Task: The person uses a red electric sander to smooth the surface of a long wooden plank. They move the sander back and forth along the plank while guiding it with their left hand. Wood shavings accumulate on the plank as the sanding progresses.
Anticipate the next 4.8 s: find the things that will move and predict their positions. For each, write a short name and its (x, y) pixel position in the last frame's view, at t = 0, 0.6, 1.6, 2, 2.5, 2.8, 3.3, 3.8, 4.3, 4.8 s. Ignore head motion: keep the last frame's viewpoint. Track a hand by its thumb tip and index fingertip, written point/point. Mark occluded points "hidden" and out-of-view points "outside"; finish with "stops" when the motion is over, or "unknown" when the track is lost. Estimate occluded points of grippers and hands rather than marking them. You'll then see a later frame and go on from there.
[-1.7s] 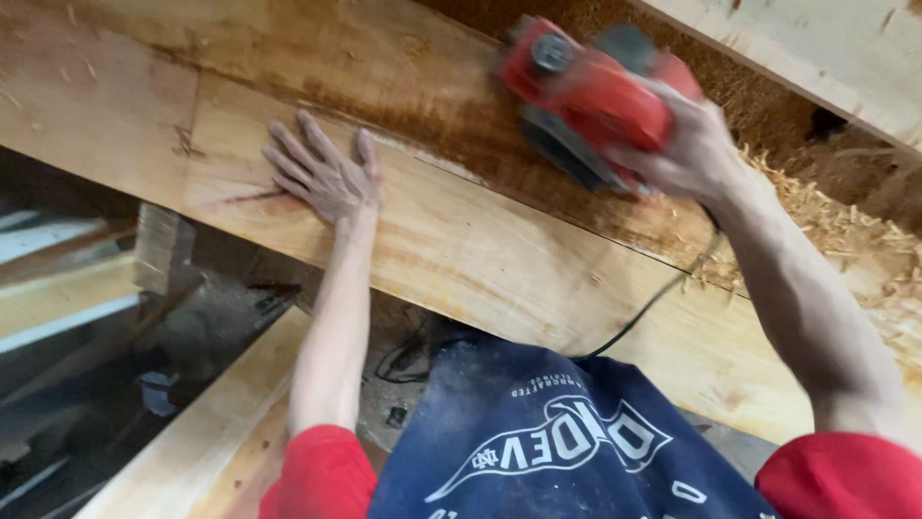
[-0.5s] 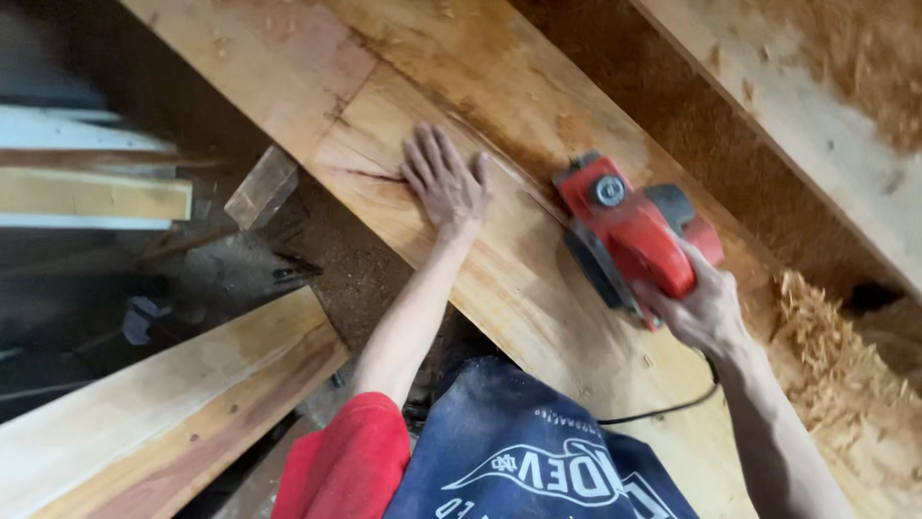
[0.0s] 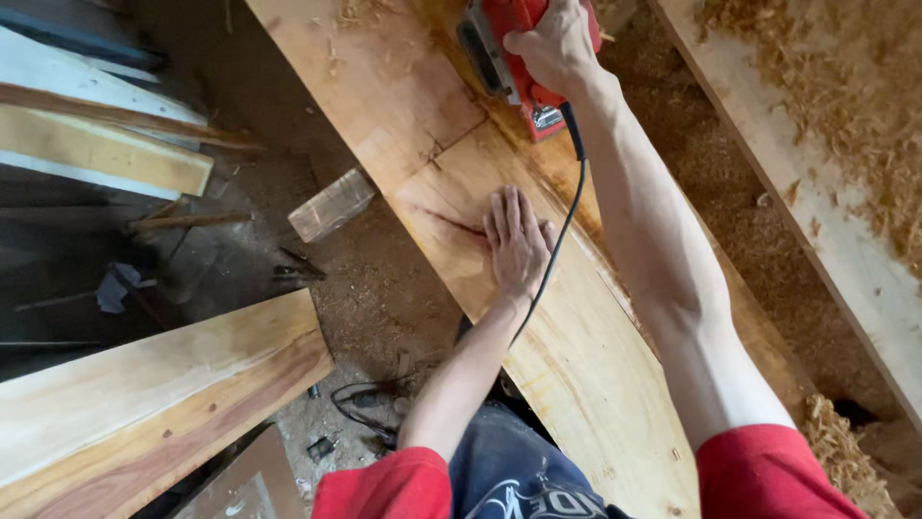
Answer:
red electric planer (sander): (527, 40) (615, 330) (417, 28) (462, 138) (550, 317) (431, 168) (370, 123) (539, 389) (412, 230) outside
left hand: (547, 220)/(518, 191) (477, 224)/(461, 200) (444, 201)/(411, 178) (434, 208)/(402, 184) (413, 211)/(383, 199) (402, 218)/(383, 202) (398, 231)/(392, 216) (418, 301)/(422, 291) (362, 252)/(364, 245) (323, 194)/(327, 189)
right hand: (518, 42)/outside (621, 369)/(629, 324) (396, 7)/outside (462, 147)/(477, 102) (558, 359)/(570, 317) (436, 185)/(442, 141) (372, 141)/(372, 106) (546, 429)/(554, 402) (417, 250)/(429, 212) outside

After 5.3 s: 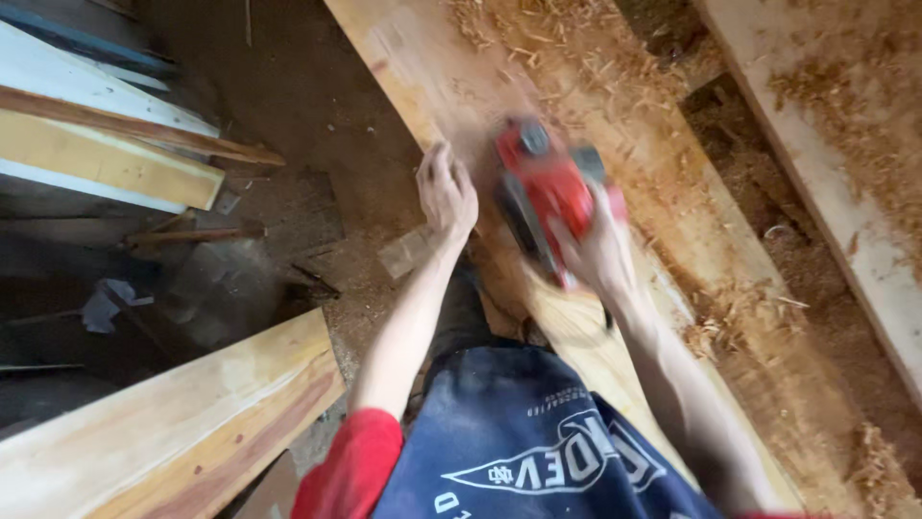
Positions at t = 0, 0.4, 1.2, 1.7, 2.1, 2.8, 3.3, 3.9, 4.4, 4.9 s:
red electric planer (sander): (552, 198) (637, 279) outside (689, 268) (596, 48) (702, 151) (703, 112) (639, 53) (665, 177) outside
left hand: (459, 162)/(445, 143) (508, 157)/(472, 121) (506, 158)/(473, 122) (526, 139)/(487, 102) (536, 134)/(497, 94) stops
right hand: (552, 220)/(578, 175) (640, 310)/(673, 275) outside (692, 301)/(726, 259) (592, 73)/(616, 17) (702, 186)/(736, 139) (700, 143)/(728, 100) (641, 81)/(657, 42) (671, 216)/(681, 180) outside

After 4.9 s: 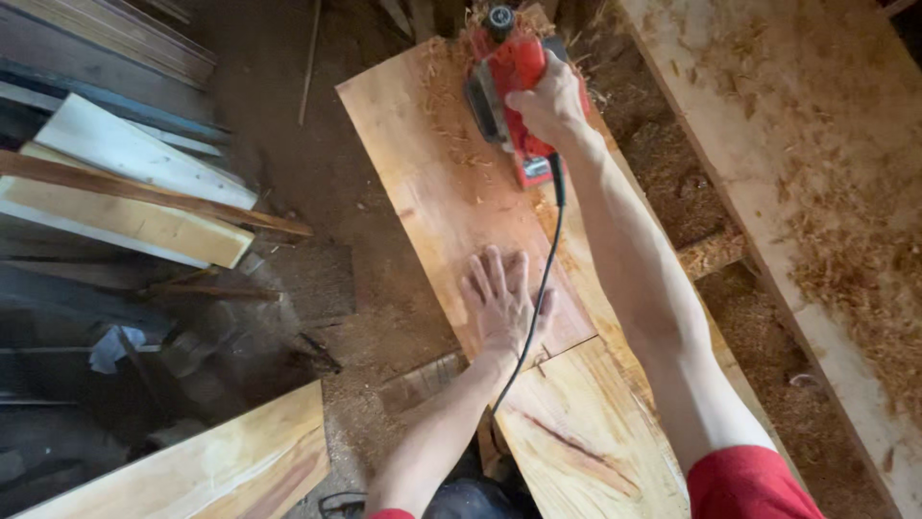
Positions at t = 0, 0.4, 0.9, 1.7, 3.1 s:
red electric planer (sander): (521, 89) (532, 203) (597, 372) (455, 40) (536, 111)
left hand: (550, 289)/(518, 250) (506, 284)/(481, 252) (483, 255)/(450, 228) (460, 259)/(442, 235) (524, 249)/(487, 209)
right hand: (507, 92)/(525, 55) (534, 226)/(545, 181) (603, 419)/(618, 381) (445, 32)/outside (536, 113)/(556, 62)

